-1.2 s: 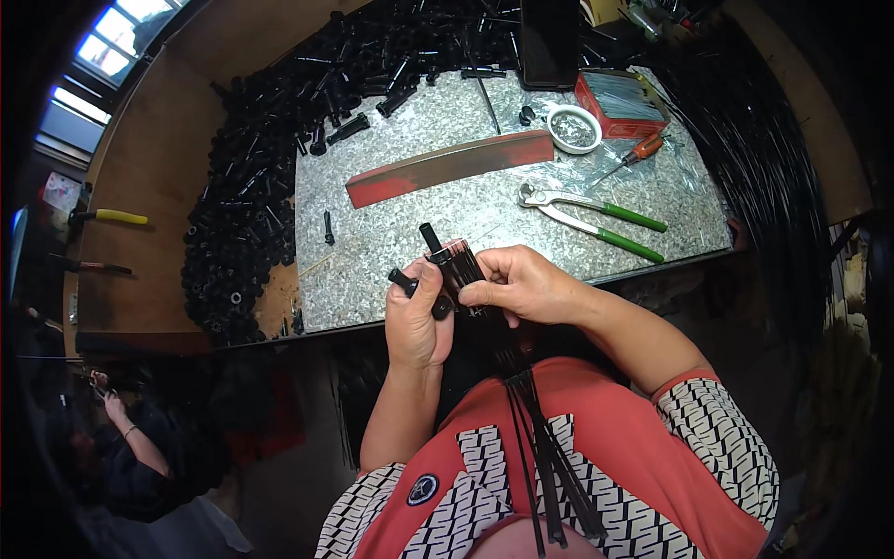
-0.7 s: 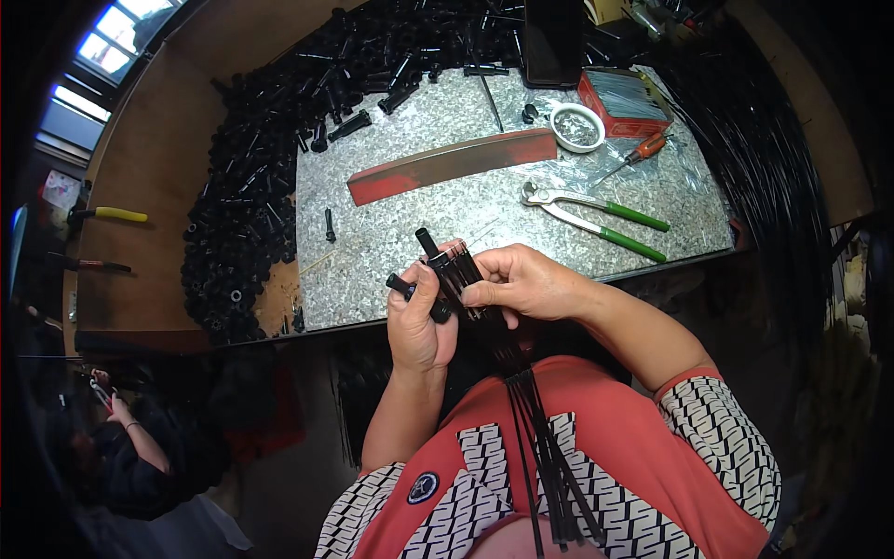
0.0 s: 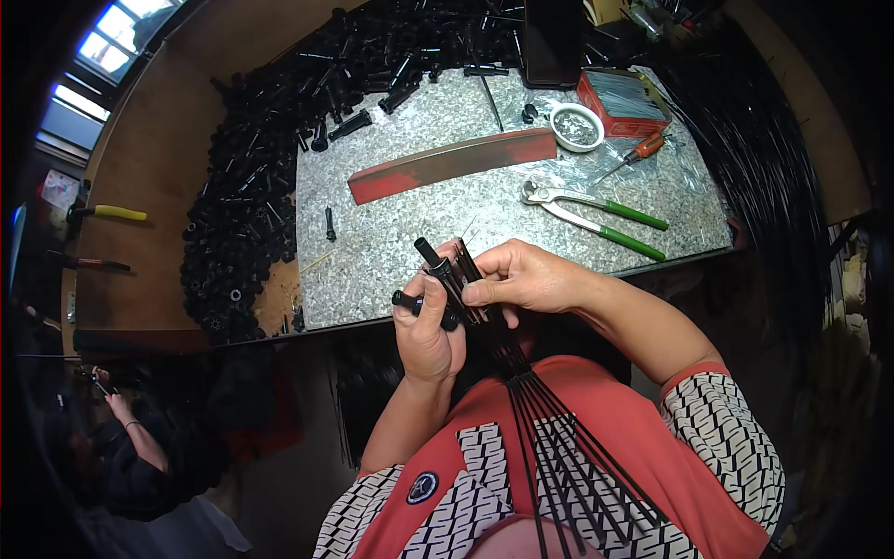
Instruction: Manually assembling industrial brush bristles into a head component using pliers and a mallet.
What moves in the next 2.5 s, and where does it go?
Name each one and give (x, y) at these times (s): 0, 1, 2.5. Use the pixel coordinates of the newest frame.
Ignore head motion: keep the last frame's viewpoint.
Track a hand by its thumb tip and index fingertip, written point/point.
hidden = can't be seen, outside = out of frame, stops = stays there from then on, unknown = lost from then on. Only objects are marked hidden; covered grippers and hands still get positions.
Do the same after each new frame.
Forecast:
black plastic sleeve: (423, 309) (367, 231) (434, 199)
left hand: (428, 280)/(446, 248) (307, 201)/(375, 213) (437, 255)/(468, 225)
right hand: (462, 295)/(471, 309) (463, 292)/(459, 302) (525, 231)/(534, 225)

